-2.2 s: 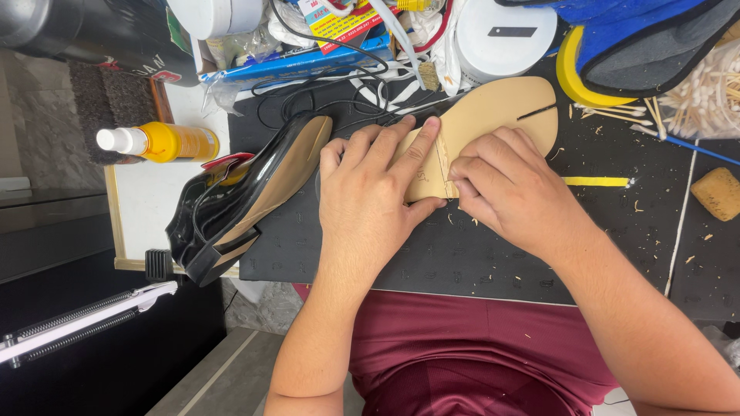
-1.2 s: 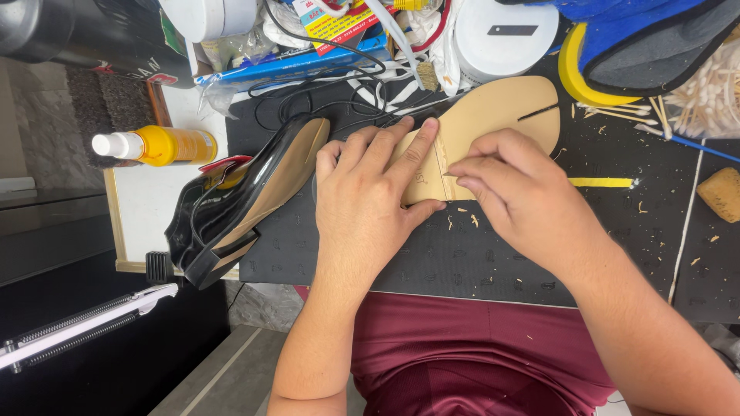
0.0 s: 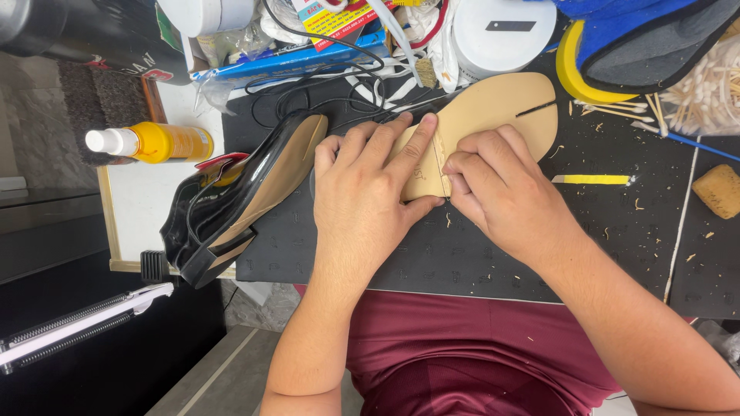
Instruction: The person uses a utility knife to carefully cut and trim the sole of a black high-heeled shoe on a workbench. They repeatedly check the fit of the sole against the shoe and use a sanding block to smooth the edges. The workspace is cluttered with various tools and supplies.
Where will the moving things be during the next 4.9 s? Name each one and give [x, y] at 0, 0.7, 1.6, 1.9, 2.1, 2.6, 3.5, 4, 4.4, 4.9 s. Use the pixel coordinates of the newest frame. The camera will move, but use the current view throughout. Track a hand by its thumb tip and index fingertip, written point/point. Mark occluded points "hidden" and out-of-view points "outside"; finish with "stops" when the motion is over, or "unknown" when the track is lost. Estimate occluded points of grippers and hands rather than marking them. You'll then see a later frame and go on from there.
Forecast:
black patent shoe with tan split-toe sole: [449, 143] [446, 142] [442, 142] [438, 145] [437, 146] [437, 163] [427, 168] [422, 165] stops
left hand: [434, 208]/[432, 114] [433, 207]/[431, 112] [431, 206]/[428, 112] [430, 208]/[426, 111] [428, 205]/[425, 111] [420, 208]/[433, 119] [411, 182]/[371, 146] [388, 189]/[369, 143] [418, 174]/[360, 126] [403, 180]/[363, 135]
right hand: [452, 181]/[452, 165] [455, 192]/[448, 171] [447, 186]/[445, 168] [450, 192]/[441, 165] [447, 178]/[443, 161] [487, 204]/[487, 193] [506, 208]/[505, 201] [507, 205]/[506, 201] [498, 210]/[500, 204] [498, 200]/[499, 196]

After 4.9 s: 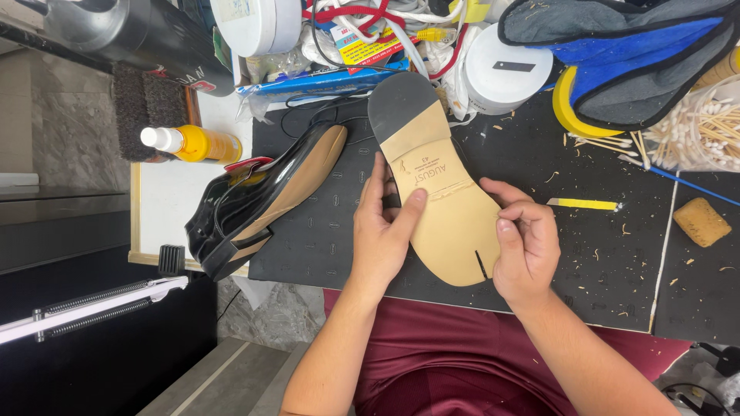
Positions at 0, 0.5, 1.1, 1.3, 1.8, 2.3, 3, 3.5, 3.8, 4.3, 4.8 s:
black patent shoe with tan split-toe sole: [435, 180] [428, 184] [431, 185] [431, 185] [431, 189] [436, 198] [433, 196] [430, 196] [428, 196] [437, 182] [433, 187]
small metal utility blade: hidden [483, 217] [483, 219] [484, 219] [492, 220] [506, 216] [481, 204] [481, 209] [480, 212] [535, 164] [528, 167]
left hand: [419, 193]/[383, 152] [416, 211]/[399, 160] [434, 201]/[360, 129] [442, 182]/[361, 129] [392, 151]/[367, 107] [392, 173]/[350, 136] [373, 177]/[359, 165] [371, 179]/[360, 166] [370, 184]/[359, 173] [366, 227]/[366, 192] [381, 244]/[327, 204]
right hand: [504, 217]/[504, 213] [488, 219]/[493, 215] [489, 220]/[493, 216] [489, 219]/[493, 217] [495, 220]/[502, 217] [509, 217]/[517, 213] [488, 205]/[488, 201] [487, 223]/[488, 223] [485, 213]/[486, 209] [543, 167]/[547, 161] [532, 171]/[537, 170]

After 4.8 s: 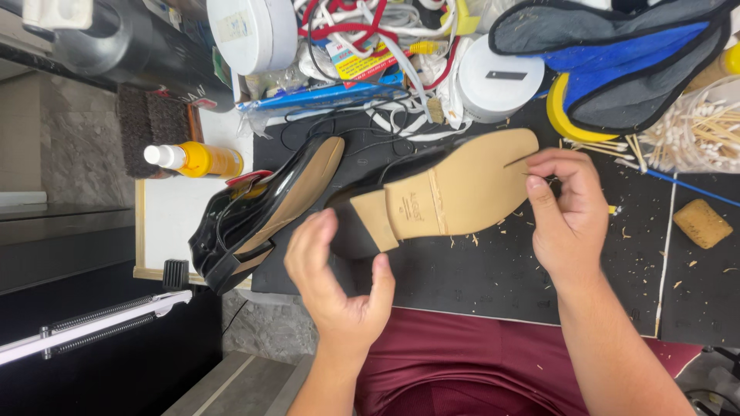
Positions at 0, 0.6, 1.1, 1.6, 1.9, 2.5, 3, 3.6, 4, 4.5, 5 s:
black patent shoe with tan split-toe sole: [431, 196] [442, 213] [437, 203] [434, 200] [438, 198] [423, 193] stops
small metal utility blade: [527, 173] [561, 175] [576, 164] stops
bundle of red and white laces and cords: [364, 31] [364, 31] outside [394, 42] [387, 50] [386, 58] [383, 73] outside outside outside outside
left hand: [381, 254]/[327, 216] [418, 247]/[414, 194] [402, 46]/outside [361, 93]/[364, 32] [339, 90]/[356, 47] [330, 94]/[363, 23] [339, 80]/[359, 48] outside outside outside [376, 54]/outside
right hand: [530, 178]/[535, 177] [550, 187]/[568, 159] [500, 194]/[528, 141] [500, 187]/[522, 140] [501, 184]/[523, 136] [501, 162]/[484, 137] [466, 103]/[457, 90] [408, 66]/[406, 55] [368, 16]/[358, 1] [373, 14]/outside outside

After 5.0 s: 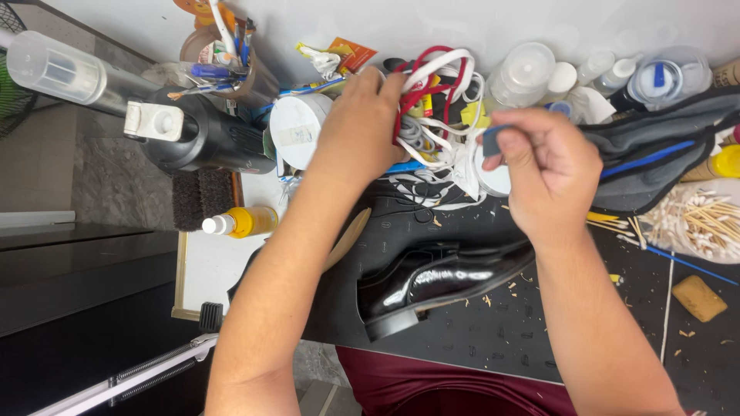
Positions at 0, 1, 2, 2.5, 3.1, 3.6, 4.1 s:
black patent shoe with tan split-toe sole: [443, 284] [471, 279] [468, 284] [467, 283] stops
bundle of red and white laces and cords: [434, 102] [394, 157] stops
small blue-grey piece of sandpaper: [495, 141] [486, 284] [475, 281] [468, 261] [475, 299] [474, 284] [472, 273]
left hand: [396, 150]/[400, 80] [439, 325]/[449, 255] [450, 324]/[449, 258] stops
right hand: [505, 129]/[501, 116] [485, 293]/[489, 285] [477, 284]/[488, 288] [472, 268]/[482, 272] [476, 303]/[482, 304] [479, 290]/[487, 294] [476, 281]/[484, 286]

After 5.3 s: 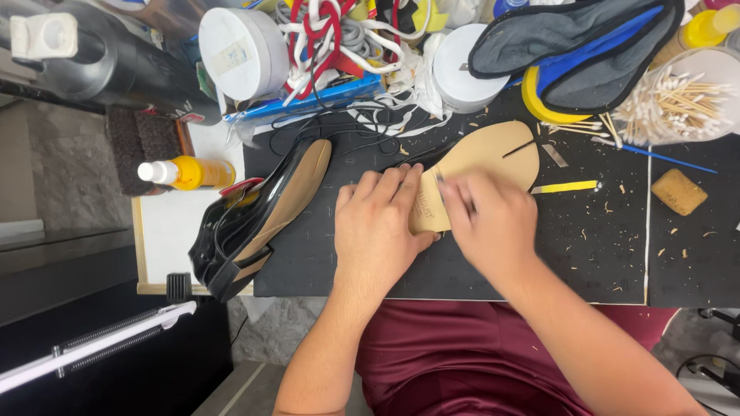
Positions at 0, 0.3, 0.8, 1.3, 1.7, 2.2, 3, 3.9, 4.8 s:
black patent shoe with tan split-toe sole: [437, 188] [435, 189] [436, 190] [436, 191] [435, 193] [439, 196] [473, 219] [471, 213] [451, 208]
small blue-grey piece of sandpaper: [441, 178] [435, 169] [432, 161] [435, 172] [480, 174] [545, 177] [612, 197] [605, 199] [565, 181]
left hand: [430, 241]/[416, 166] [427, 240]/[417, 164] [429, 242]/[416, 164] [425, 244]/[415, 168] [427, 244]/[415, 167] [407, 244]/[408, 168] [424, 271]/[442, 189] [419, 272]/[447, 233] [413, 261]/[444, 219]
right hand: [445, 188]/[457, 195] [440, 174]/[450, 178] [436, 169]/[445, 174] [436, 180]/[447, 187] [429, 149]/[437, 151] [556, 167]/[556, 168] [640, 194]/[628, 193] [632, 191]/[616, 193] [586, 171]/[577, 175]

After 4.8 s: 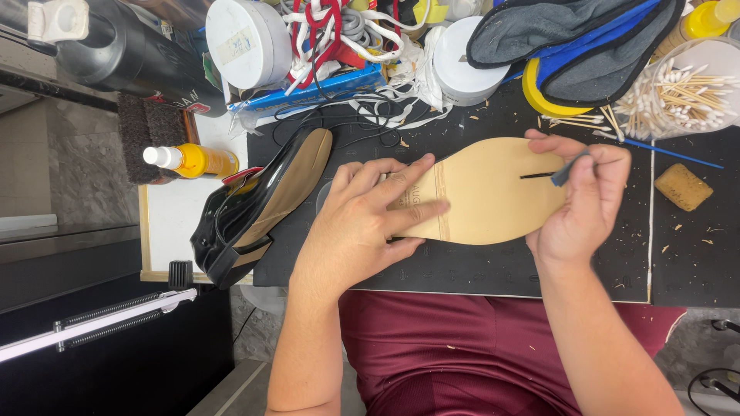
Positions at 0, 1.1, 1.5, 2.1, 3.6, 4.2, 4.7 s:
black patent shoe with tan split-toe sole: [451, 196] [442, 195] [441, 198] [443, 198] [428, 188] stops
small blue-grey piece of sandpaper: [567, 170] [532, 173] [530, 173] [530, 175] [440, 194] [427, 190] [425, 187]
left hand: [412, 249]/[442, 207] [429, 241]/[446, 214] [451, 232]/[427, 167] [421, 179]/[419, 172] [415, 244]/[394, 173] stops
right hand: [588, 159]/[579, 164] [543, 163]/[545, 165] [542, 163]/[545, 164] [541, 165]/[543, 168] [445, 197]/[446, 182] [429, 193]/[432, 185] [427, 191]/[431, 185]

